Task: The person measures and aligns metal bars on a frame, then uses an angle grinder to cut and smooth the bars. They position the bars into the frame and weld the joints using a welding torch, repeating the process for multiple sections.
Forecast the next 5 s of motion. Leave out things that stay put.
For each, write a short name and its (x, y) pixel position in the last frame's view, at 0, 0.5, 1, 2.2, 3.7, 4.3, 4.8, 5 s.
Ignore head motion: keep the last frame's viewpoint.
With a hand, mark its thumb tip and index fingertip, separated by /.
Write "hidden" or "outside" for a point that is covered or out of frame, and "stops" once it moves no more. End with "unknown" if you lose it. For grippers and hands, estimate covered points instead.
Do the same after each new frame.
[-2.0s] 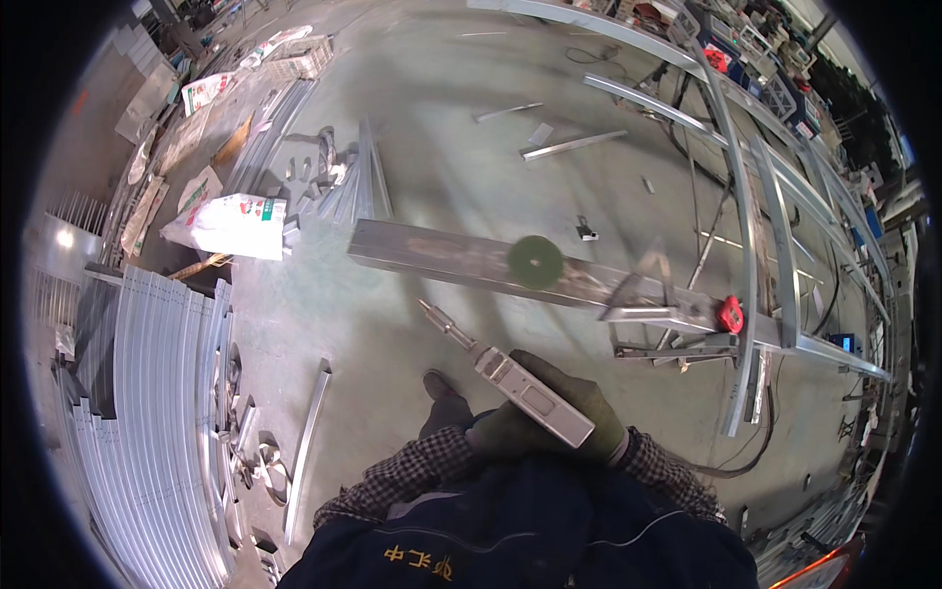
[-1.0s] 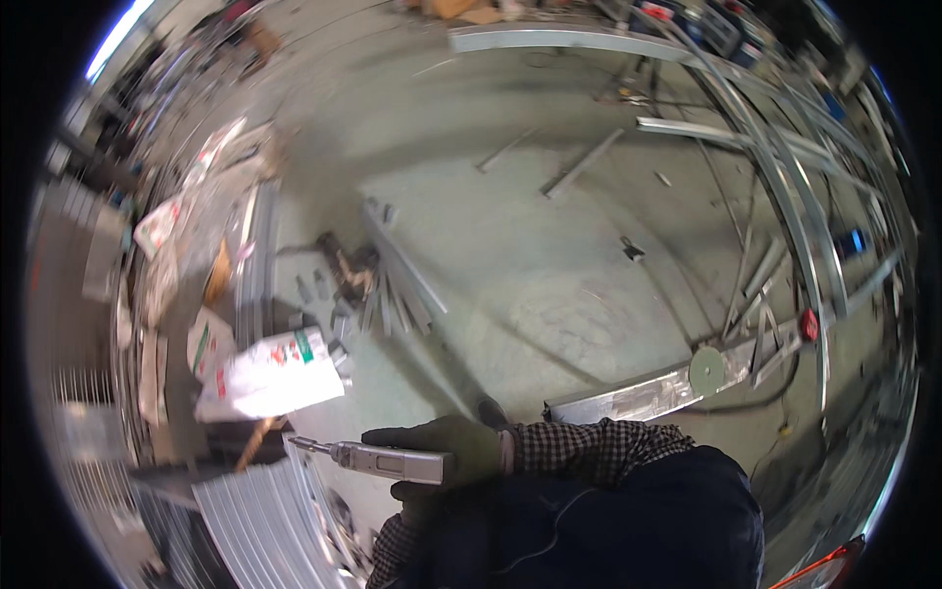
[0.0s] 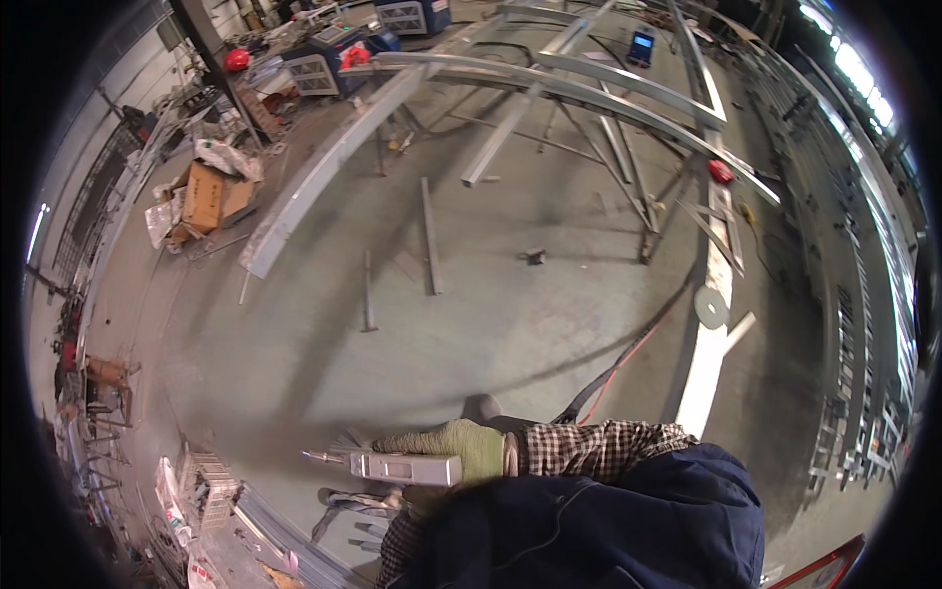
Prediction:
silver laser welding gun: (405, 468) (377, 283) (385, 154) (586, 162) (544, 190) (545, 189) hidden hidden
short mitred metal tube: (633, 82) (633, 82) (633, 82) (633, 82) (633, 82) (633, 82) (633, 82) (604, 95)
long mitred metal tube: (577, 29) (577, 29) (577, 29) (577, 29) (564, 39) stops
right hand: (420, 492)/(383, 440) (371, 313)/(366, 262) (369, 170)/(389, 140) (572, 154)/(574, 166) (527, 182)/(538, 204) (523, 179)/(523, 207) (538, 83)/(555, 87) (534, 89)/(551, 104)

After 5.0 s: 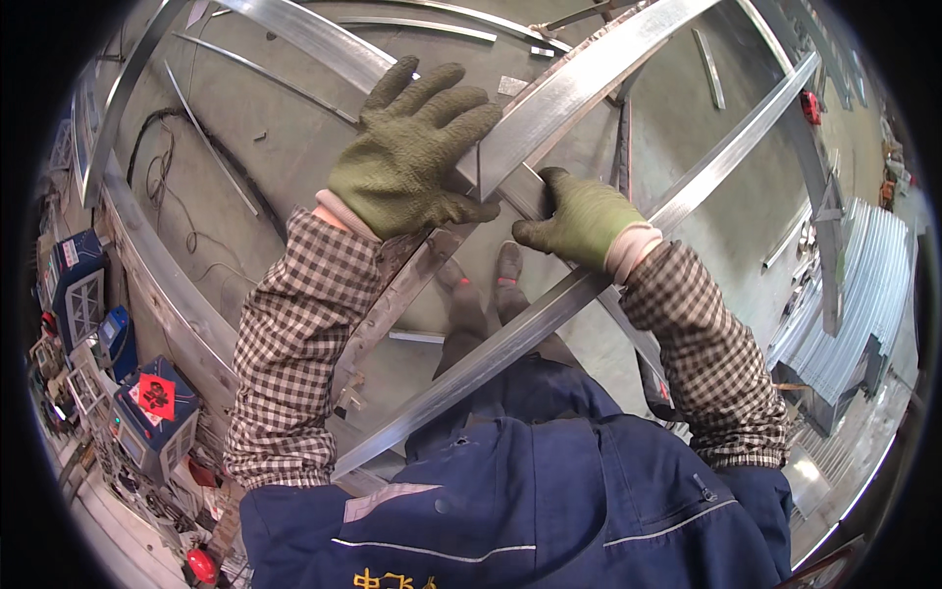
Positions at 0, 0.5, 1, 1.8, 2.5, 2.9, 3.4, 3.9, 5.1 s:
short mitred metal tube: (596, 66) (615, 54) (613, 55) (613, 59) (614, 58) (635, 50) (642, 51) (631, 54) (584, 98)
long mitred metal tube: (331, 44) (322, 53) (324, 58) (339, 62) (330, 66) (246, 42) (240, 34) (282, 45) (335, 81)
left hand: (481, 203)/(493, 109) (502, 208)/(500, 104) (501, 209)/(501, 106) (506, 204)/(504, 102) (502, 200)/(497, 111) (502, 220)/(503, 123) (506, 220)/(506, 130) (498, 216)/(501, 120) (452, 186)/(486, 107)
right hand: (520, 236)/(549, 200) (520, 228)/(522, 205) (530, 229)/(535, 208) (533, 229)/(536, 213) (523, 241)/(536, 216) (526, 244)/(545, 203) (527, 248)/(538, 223) (513, 251)/(528, 218) (542, 161)/(526, 76)

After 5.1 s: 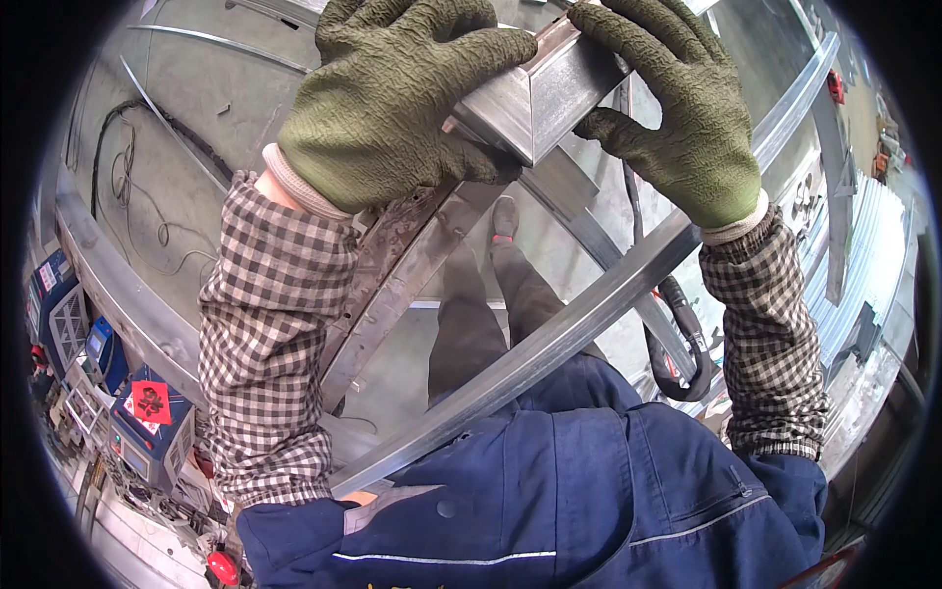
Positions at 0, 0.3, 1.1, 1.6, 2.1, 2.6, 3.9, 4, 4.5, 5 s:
silver laser welding gun: hidden hidden hidden hidden (652, 254) (643, 253) (810, 408) (796, 411) (765, 385) (768, 389)
short mitred metal tube: (626, 44) (623, 35) (648, 39) (731, 23) outside stops
long mitred metal tube: (302, 7) outside outside outside outside outside outside outside outside outside
left hand: (471, 146)/(524, 43) (474, 151)/(515, 44) (496, 165)/(532, 52) (501, 163)/(573, 70) (499, 165)/(531, 72) (480, 171)/(494, 87) (490, 159)/(537, 83) (486, 150)/(540, 82) (479, 109)/(546, 80) (489, 118)/(543, 90)
right hand: (590, 117)/(590, 8) (589, 115)/(587, 8) (590, 122)/(595, 13) (594, 103)/(604, 4) (707, 255)/(708, 254) (624, 260)/(623, 262) (747, 449)/(740, 444) (731, 435)/(727, 422) (736, 415)/(711, 372) (737, 407)/(714, 380)

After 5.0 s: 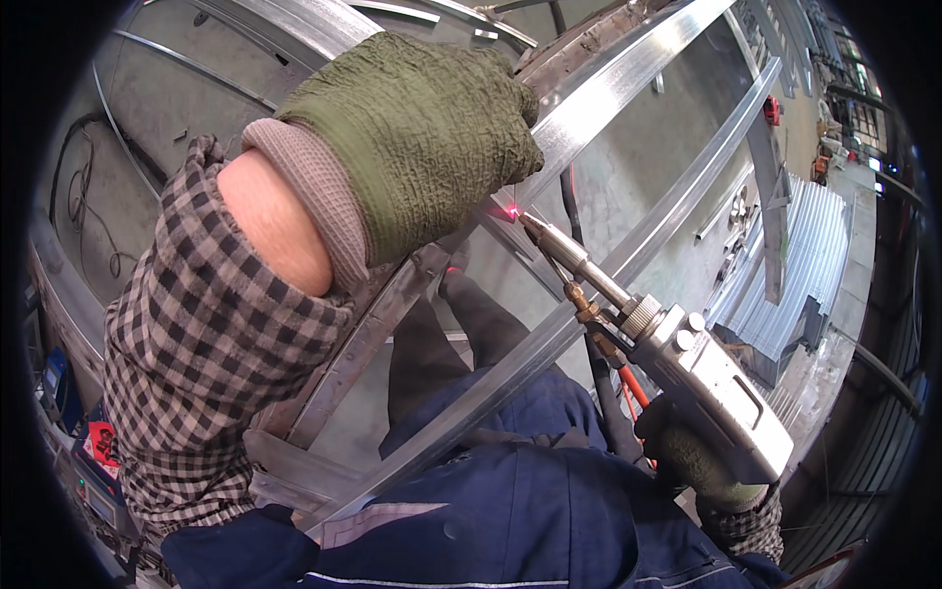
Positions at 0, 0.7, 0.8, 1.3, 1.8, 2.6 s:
silver laser welding gun: (709, 383) (704, 385) (703, 385) (694, 385) (690, 394) (716, 378)
long mitred metal tube: (302, 22) (311, 21) (314, 22) (319, 18) outside outside
left hand: (460, 173)/(506, 147) (479, 155)/(523, 146) (477, 157)/(520, 148) (476, 161)/(519, 143) (439, 138)/(496, 98) (523, 253)/(550, 225)
right hand: (685, 404)/(660, 384) (689, 388)/(646, 376) (691, 389)/(647, 377) (695, 381)/(647, 365) (667, 403)/(649, 376) (683, 381)/(681, 366)

